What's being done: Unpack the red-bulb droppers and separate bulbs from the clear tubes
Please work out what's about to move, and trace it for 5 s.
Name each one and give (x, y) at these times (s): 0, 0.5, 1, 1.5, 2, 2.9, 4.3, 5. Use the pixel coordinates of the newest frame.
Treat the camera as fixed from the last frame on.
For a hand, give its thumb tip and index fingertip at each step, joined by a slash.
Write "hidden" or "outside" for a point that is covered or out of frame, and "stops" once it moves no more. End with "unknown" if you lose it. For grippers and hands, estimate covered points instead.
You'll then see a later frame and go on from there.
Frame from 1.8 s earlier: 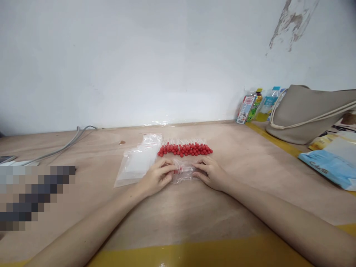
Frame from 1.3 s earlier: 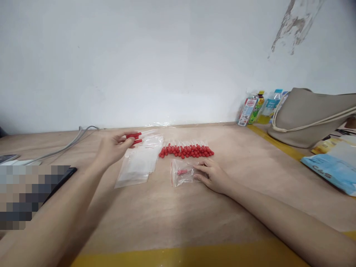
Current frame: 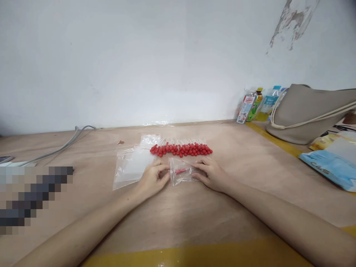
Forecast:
clear zip bag: (182, 171) (182, 171) (181, 172) (180, 173) (171, 167) (132, 153) (127, 154) (127, 154)
red-bulb dropper: (181, 171) (167, 164) (154, 142) hidden hidden hidden hidden hidden
left hand: (171, 170)/(173, 169) (163, 165)/(162, 165) (156, 146)/(154, 145) (167, 169)/(168, 159) (153, 160)/(150, 147) (139, 172)/(142, 159) (169, 170)/(169, 172) (178, 168)/(181, 164)
right hand: (194, 175)/(191, 166) (194, 176)/(190, 167) (194, 176)/(190, 167) (193, 180)/(189, 169) (194, 178)/(188, 165) (194, 177)/(190, 169) (183, 174)/(181, 163) (182, 168)/(178, 166)

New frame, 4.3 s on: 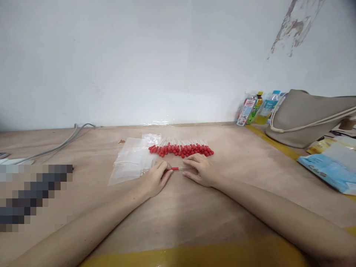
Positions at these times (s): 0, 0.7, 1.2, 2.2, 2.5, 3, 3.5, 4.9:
red dropper bulb: (173, 169) (177, 168) (179, 170) (177, 172) (177, 172) (179, 169) (178, 172) (160, 164)
clear dropper tube: (184, 169) (185, 167) (186, 170) (184, 172) (184, 171) (185, 170) (184, 173) (195, 167)
left hand: (172, 170)/(171, 172) (180, 168)/(183, 165) (181, 170)/(185, 170) (179, 171)/(177, 182) (180, 173)/(182, 176) (181, 171)/(182, 172) (180, 173)/(182, 176) (167, 165)/(165, 161)
right hand: (185, 174)/(183, 163) (184, 168)/(180, 167) (185, 170)/(185, 173) (187, 173)/(184, 175) (186, 173)/(183, 171) (188, 172)/(182, 170) (188, 174)/(182, 172) (190, 170)/(191, 167)

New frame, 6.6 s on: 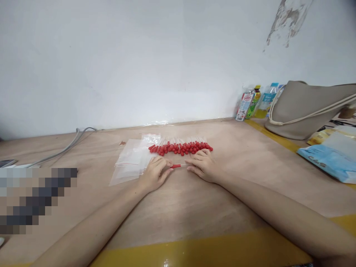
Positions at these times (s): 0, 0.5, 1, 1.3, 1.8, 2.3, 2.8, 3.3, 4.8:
red dropper bulb: (174, 167) (178, 168) (178, 171) (179, 172) (165, 159) (164, 159) (167, 160) hidden hidden
clear dropper tube: (186, 165) (186, 168) (185, 171) (186, 172) (194, 155) (195, 157) (192, 157) hidden hidden
red dropper bulb: hidden hidden hidden hidden hidden hidden hidden (178, 149) (177, 168)
left hand: (172, 169)/(173, 167) (180, 171)/(182, 169) (179, 173)/(181, 174) (179, 174)/(181, 175) (164, 162)/(168, 158) (166, 162)/(164, 160) (170, 163)/(166, 160) (181, 149)/(180, 145) (179, 171)/(181, 165)
right hand: (187, 168)/(185, 162) (184, 171)/(183, 170) (188, 173)/(185, 172) (190, 174)/(185, 172) (201, 158)/(196, 156) (200, 158)/(196, 158) (195, 157)/(192, 157) (195, 155)/(192, 154) (186, 168)/(184, 167)

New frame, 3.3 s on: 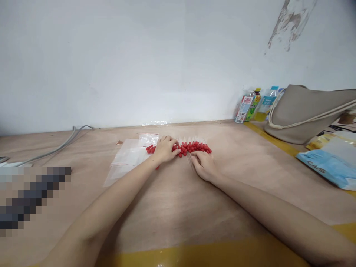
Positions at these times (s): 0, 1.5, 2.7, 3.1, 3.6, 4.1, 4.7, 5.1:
red dropper bulb: hidden hidden (170, 156) (170, 156) (170, 155) (155, 162) hidden hidden
red dropper bulb: (176, 150) (173, 170) (151, 157) (153, 158) hidden hidden hidden (151, 161)
clear dropper tube: hidden (182, 169) (189, 158) (191, 157) hidden hidden hidden hidden
left hand: (179, 150)/(178, 147) (176, 173)/(178, 167) (154, 159)/(156, 155) (161, 157)/(160, 155) (174, 155)/(171, 157) (148, 162)/(148, 162) (170, 150)/(171, 148) (165, 155)/(168, 151)
right hand: (193, 157)/(190, 156) (183, 171)/(182, 169) (196, 160)/(192, 158) (199, 159)/(196, 158) (190, 164)/(191, 160) (188, 167)/(190, 161) (187, 169)/(187, 159) (190, 162)/(190, 155)

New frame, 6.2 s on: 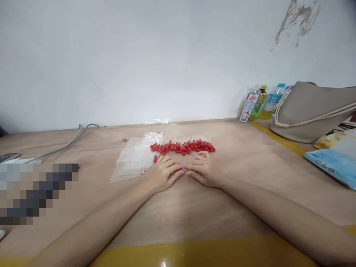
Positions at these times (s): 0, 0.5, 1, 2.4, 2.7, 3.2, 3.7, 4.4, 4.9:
red dropper bulb: (180, 170) (180, 173) (171, 170) hidden hidden (155, 159) stops
red dropper bulb: hidden hidden hidden (181, 147) (181, 146) (174, 159) (177, 162) (181, 168) (181, 171)
clear dropper tube: hidden hidden hidden hidden hidden (188, 153) (189, 161) (188, 167) (188, 172)
left hand: (182, 172)/(182, 169) (182, 175)/(180, 177) (174, 172)/(174, 175) (184, 151)/(183, 147) (183, 146)/(181, 147) (169, 164)/(173, 164) (170, 168)/(174, 168) (183, 171)/(185, 168) (182, 174)/(182, 175)
right hand: (188, 172)/(185, 168) (190, 174)/(189, 175) (199, 170)/(193, 168) (188, 169)/(186, 161) (188, 172)/(186, 161) (193, 160)/(194, 145) (190, 167)/(186, 155) (187, 171)/(181, 166) (189, 175)/(186, 175)

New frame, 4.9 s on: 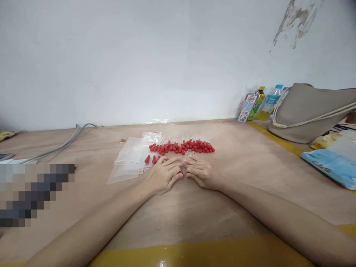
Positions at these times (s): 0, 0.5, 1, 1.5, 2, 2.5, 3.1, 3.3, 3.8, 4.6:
red dropper bulb: (180, 172) (180, 176) (180, 178) (180, 180) (180, 175) (180, 176) (177, 177) (157, 159) (149, 158) hidden
clear dropper tube: (187, 172) (187, 175) (187, 178) (187, 179) (187, 175) (187, 177) (184, 177) (193, 156) (191, 155) hidden
left hand: (181, 175)/(181, 176) (180, 178)/(181, 179) (180, 180)/(181, 180) (179, 182)/(182, 181) (182, 179)/(182, 176) (180, 177)/(180, 179) (175, 177)/(176, 179) (156, 156)/(160, 157) (154, 156)/(154, 151) (178, 142)/(173, 144)
right hand: (188, 175)/(185, 175) (189, 177)/(185, 175) (189, 179)/(187, 177) (190, 181)/(188, 178) (188, 178)/(186, 177) (186, 178)/(185, 178) (192, 177)/(188, 175) (197, 160)/(194, 156) (192, 156)/(190, 156) (186, 167)/(187, 160)

